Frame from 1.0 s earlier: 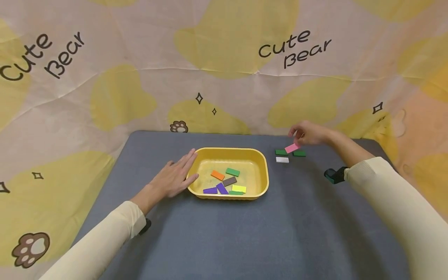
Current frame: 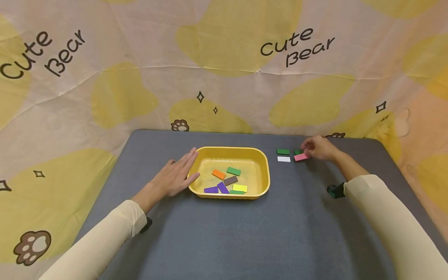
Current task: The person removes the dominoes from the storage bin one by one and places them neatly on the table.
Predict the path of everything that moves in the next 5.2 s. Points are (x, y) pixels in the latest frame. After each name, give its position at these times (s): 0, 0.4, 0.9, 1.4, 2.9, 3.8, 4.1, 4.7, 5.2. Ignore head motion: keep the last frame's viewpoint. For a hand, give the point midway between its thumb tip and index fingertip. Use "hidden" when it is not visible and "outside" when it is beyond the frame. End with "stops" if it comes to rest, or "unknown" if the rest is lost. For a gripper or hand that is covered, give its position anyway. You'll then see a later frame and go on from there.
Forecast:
right hand: (302, 152) (304, 154) (303, 156) (304, 156) (242, 161) (234, 182) (233, 185) (232, 192) (234, 194)

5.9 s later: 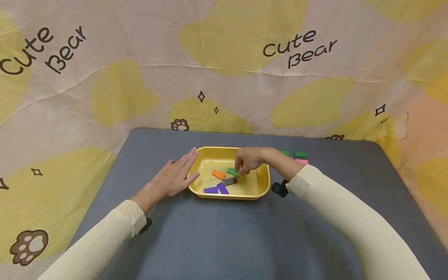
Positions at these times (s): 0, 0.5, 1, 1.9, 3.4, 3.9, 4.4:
green domino: (236, 174) (242, 168) (253, 153) (280, 156) (283, 169) stops
right hand: (235, 175) (241, 164) (253, 151) (280, 155) (284, 168) (275, 144) (242, 151)

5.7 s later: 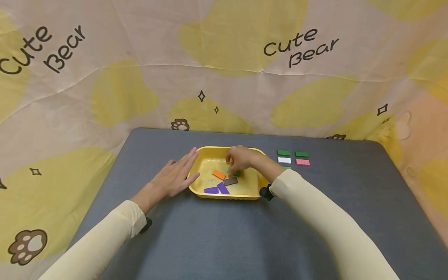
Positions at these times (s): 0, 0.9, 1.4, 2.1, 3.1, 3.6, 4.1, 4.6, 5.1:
green domino: (235, 173) (236, 173) (237, 175) (236, 177) (256, 162) (281, 154) (298, 161) (302, 167) (303, 169)
right hand: (225, 169) (224, 171) (228, 172) (226, 171) (255, 159) (282, 153) (299, 158) (304, 166) (306, 170)

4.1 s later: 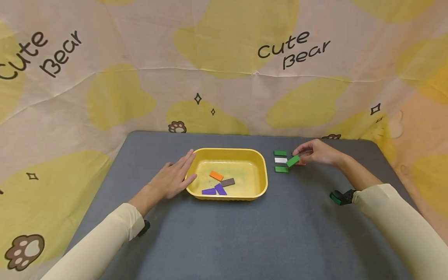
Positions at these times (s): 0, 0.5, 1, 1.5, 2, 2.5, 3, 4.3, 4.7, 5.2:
green domino: (293, 161) (297, 167) (299, 169) (302, 170) (302, 170) (302, 170) (301, 171) hidden (301, 170) (301, 170)
right hand: (294, 158) (300, 166) (302, 170) (303, 171) (304, 170) (303, 169) (301, 167) (239, 161) (231, 173) (222, 173)

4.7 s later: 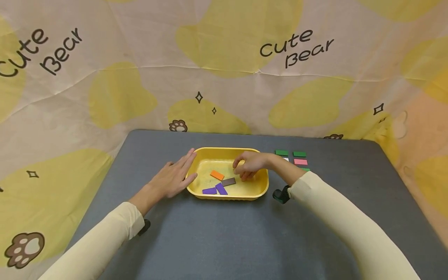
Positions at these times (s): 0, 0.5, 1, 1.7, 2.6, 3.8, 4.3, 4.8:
brown domino: (228, 182) (228, 182) (225, 183) (220, 186) (217, 191) (219, 191) (226, 185) (245, 175)
right hand: (232, 172) (222, 172) (217, 173) (211, 179) (209, 187) (216, 193) (220, 183) (238, 172)

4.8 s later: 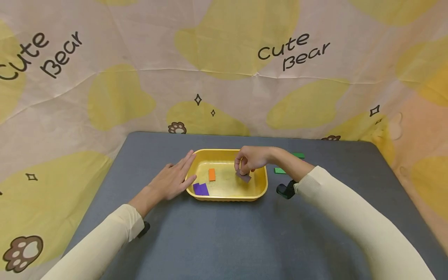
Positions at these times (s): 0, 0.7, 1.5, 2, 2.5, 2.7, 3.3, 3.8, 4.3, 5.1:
brown domino: (244, 177) (268, 157) (284, 168) (286, 173) (284, 178) stops
right hand: (237, 174) (261, 159) (284, 164) (289, 171) (287, 176) (287, 177) (286, 179) (286, 179) (284, 177) (256, 154)

